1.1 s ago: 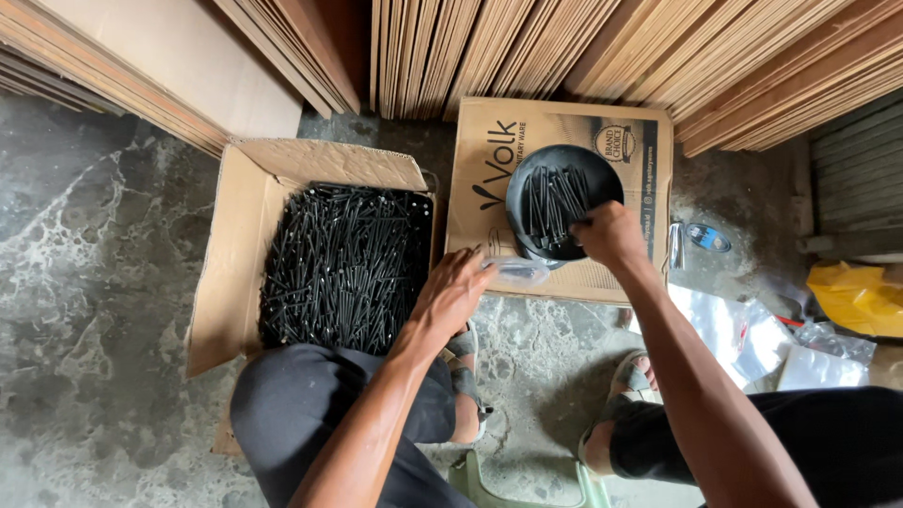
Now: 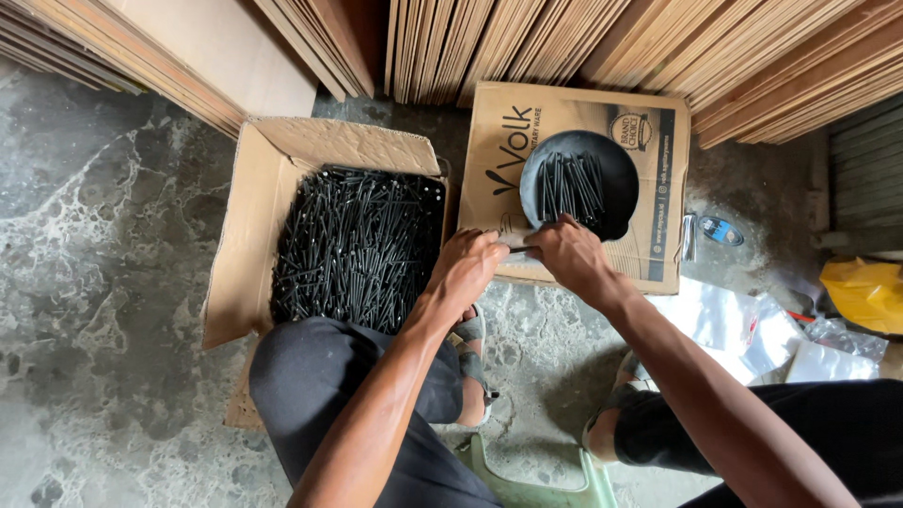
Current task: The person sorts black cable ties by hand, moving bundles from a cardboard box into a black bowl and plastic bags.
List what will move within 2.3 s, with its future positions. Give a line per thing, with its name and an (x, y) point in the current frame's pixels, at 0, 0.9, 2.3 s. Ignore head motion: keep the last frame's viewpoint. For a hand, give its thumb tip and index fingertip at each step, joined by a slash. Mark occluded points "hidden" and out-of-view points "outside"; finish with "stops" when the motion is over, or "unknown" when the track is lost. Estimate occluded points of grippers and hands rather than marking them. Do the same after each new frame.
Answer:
left hand: (498, 255)/(502, 251) (498, 258)/(501, 251) (483, 266)/(500, 263)
right hand: (532, 258)/(532, 256) (579, 224)/(581, 222) (568, 222)/(562, 217)

